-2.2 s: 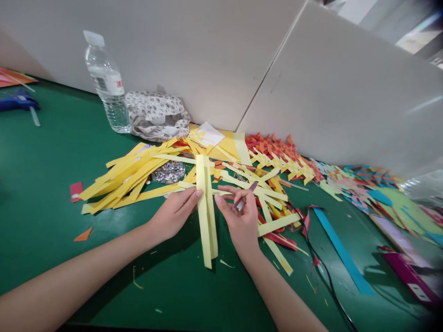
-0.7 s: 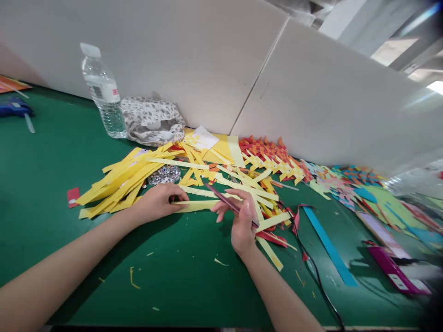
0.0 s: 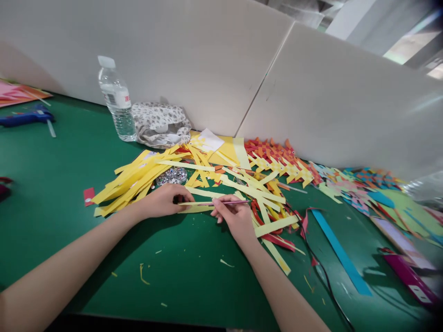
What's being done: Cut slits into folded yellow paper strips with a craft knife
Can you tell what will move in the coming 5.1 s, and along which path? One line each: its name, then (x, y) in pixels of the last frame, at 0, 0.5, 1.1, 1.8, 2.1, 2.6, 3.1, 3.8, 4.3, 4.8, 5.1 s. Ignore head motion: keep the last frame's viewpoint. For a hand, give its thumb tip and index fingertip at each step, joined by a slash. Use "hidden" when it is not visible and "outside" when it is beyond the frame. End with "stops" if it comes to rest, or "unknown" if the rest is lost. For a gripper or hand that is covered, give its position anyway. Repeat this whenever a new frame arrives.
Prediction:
purple craft knife: (221, 203) (219, 202) (236, 199) (228, 202) (231, 201) (214, 201) (217, 202) (220, 202) (213, 203) stops
left hand: (187, 207)/(194, 206) (188, 207)/(189, 208) (189, 207)/(190, 206) (190, 208)/(193, 206) (182, 208)/(189, 201) (180, 208)/(189, 200) (180, 209)/(186, 200) stops
right hand: (213, 199)/(215, 205) (211, 198)/(213, 202) (227, 194)/(230, 200) (222, 196)/(223, 204) (222, 196)/(225, 203) (205, 197)/(212, 204) (205, 198)/(212, 204) (209, 198)/(216, 203) (201, 201)/(209, 206) stops

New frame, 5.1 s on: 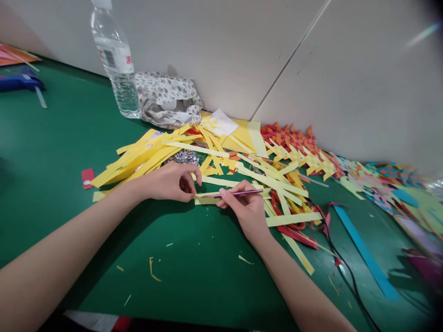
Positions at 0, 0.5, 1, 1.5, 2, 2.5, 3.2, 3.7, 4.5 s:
purple craft knife: (234, 194) (233, 194) (235, 194) (234, 194) (233, 195) (236, 193) (242, 192) stops
right hand: (220, 189)/(229, 196) (219, 190)/(227, 197) (221, 189)/(231, 196) (219, 191)/(228, 197) (218, 191)/(227, 197) (220, 189)/(230, 196) (226, 188)/(235, 196) (225, 189)/(234, 196) (228, 188)/(238, 194)

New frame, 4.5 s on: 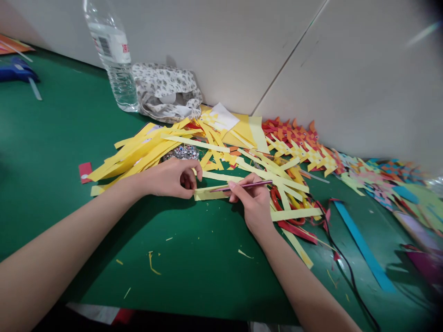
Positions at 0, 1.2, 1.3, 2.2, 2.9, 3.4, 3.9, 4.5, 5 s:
folded pale yellow paper strip: (220, 195) (225, 192) (226, 192) (262, 165) (240, 176) (246, 171) (256, 166) (241, 174) (244, 170)
purple craft knife: (244, 186) (255, 185) (257, 184) (232, 209) (236, 222) (234, 213) (238, 228) (235, 222) (236, 209)
left hand: (191, 194)/(198, 182) (199, 192)/(197, 194) (199, 193)/(196, 194) (233, 192)/(221, 191) (230, 191)/(224, 182) (226, 197)/(220, 179) (230, 203)/(223, 184) (230, 199)/(227, 185) (224, 186)/(218, 175)
right hand: (229, 182)/(238, 189) (241, 180)/(250, 187) (242, 180)/(251, 187) (221, 193)/(231, 209) (221, 207)/(231, 217) (220, 195)/(230, 212) (228, 204)/(236, 219) (222, 201)/(230, 216) (230, 190)/(235, 206)

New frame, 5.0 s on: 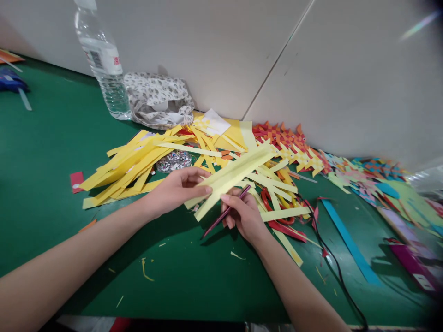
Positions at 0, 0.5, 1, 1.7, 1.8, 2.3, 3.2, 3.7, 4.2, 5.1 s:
folded pale yellow paper strip: (233, 174) (207, 141) (207, 140) (208, 141) (208, 141) (209, 142) (213, 169) (209, 192) stops
purple craft knife: (226, 212) (230, 197) (231, 199) (207, 213) (202, 221) (194, 224) (238, 194) (237, 188) (230, 190) (238, 189)
small white paper scrap: (196, 207) (196, 207) (194, 210) (167, 222) (161, 233) (151, 232) (160, 246) stops
left hand: (214, 190)/(209, 179) (201, 166)/(196, 160) (200, 165)/(195, 160) (201, 166)/(195, 159) (201, 167)/(194, 159) (202, 169)/(194, 161) (200, 180)/(197, 173) (189, 191)/(198, 181) stops
right hand: (220, 193)/(225, 209) (225, 183)/(229, 197) (226, 184)/(231, 199) (206, 209)/(206, 210) (200, 222)/(199, 218) (190, 230)/(186, 226) (240, 181)/(235, 192) (233, 180)/(235, 187) (225, 183)/(228, 189) (233, 182)/(239, 188)

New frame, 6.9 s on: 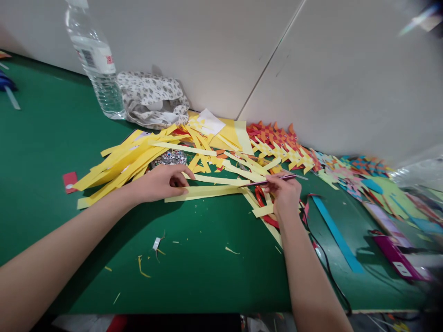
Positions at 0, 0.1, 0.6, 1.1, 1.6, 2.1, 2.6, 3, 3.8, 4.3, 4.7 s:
folded pale yellow paper strip: (206, 192) (206, 192) (205, 192) (205, 194) (205, 193) (205, 192) (206, 192) (207, 186) (218, 172) (215, 177) (205, 197)
purple craft knife: (269, 182) (271, 181) (288, 180) (223, 187) (242, 184) (260, 182) (272, 181) (292, 179) (238, 189) (241, 191) (241, 191)
left hand: (186, 192)/(192, 182) (186, 191)/(192, 182) (186, 192)/(192, 181) (184, 193)/(192, 181) (184, 192)/(191, 181) (185, 192)/(191, 182) (185, 192)/(191, 182) (188, 187)/(190, 177) (212, 186)/(201, 190) (213, 192)/(209, 191) (207, 195)/(205, 193)
right hand: (265, 175)/(272, 179) (267, 175)/(273, 178) (283, 173)/(287, 181) (218, 180)/(223, 187) (238, 177)/(244, 184) (254, 176)/(260, 182) (268, 175)/(274, 181) (292, 168)/(293, 176) (216, 188)/(231, 192) (219, 191)/(232, 195) (220, 192)/(234, 195)

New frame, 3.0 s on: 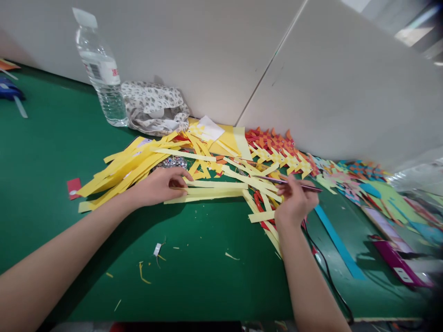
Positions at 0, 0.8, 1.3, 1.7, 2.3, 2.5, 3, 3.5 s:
folded pale yellow paper strip: (207, 191) (217, 178) (215, 183) (204, 202) (204, 196) (210, 209) (212, 221) (208, 228)
purple craft knife: (289, 184) (237, 194) (240, 197) (240, 197) (237, 196) (247, 195) (243, 192) (247, 193)
left hand: (188, 193)/(190, 182) (211, 192)/(200, 195) (213, 197)/(208, 197) (207, 200)/(205, 199) (210, 193)/(199, 196) (214, 199)/(207, 201) (214, 199)/(212, 201) (215, 201)/(212, 205)
right hand: (289, 174)/(290, 181) (215, 194)/(230, 197) (218, 196)/(232, 200) (219, 197)/(233, 201) (215, 201)/(228, 201) (219, 195)/(236, 195) (215, 198)/(231, 196) (220, 195)/(235, 195)

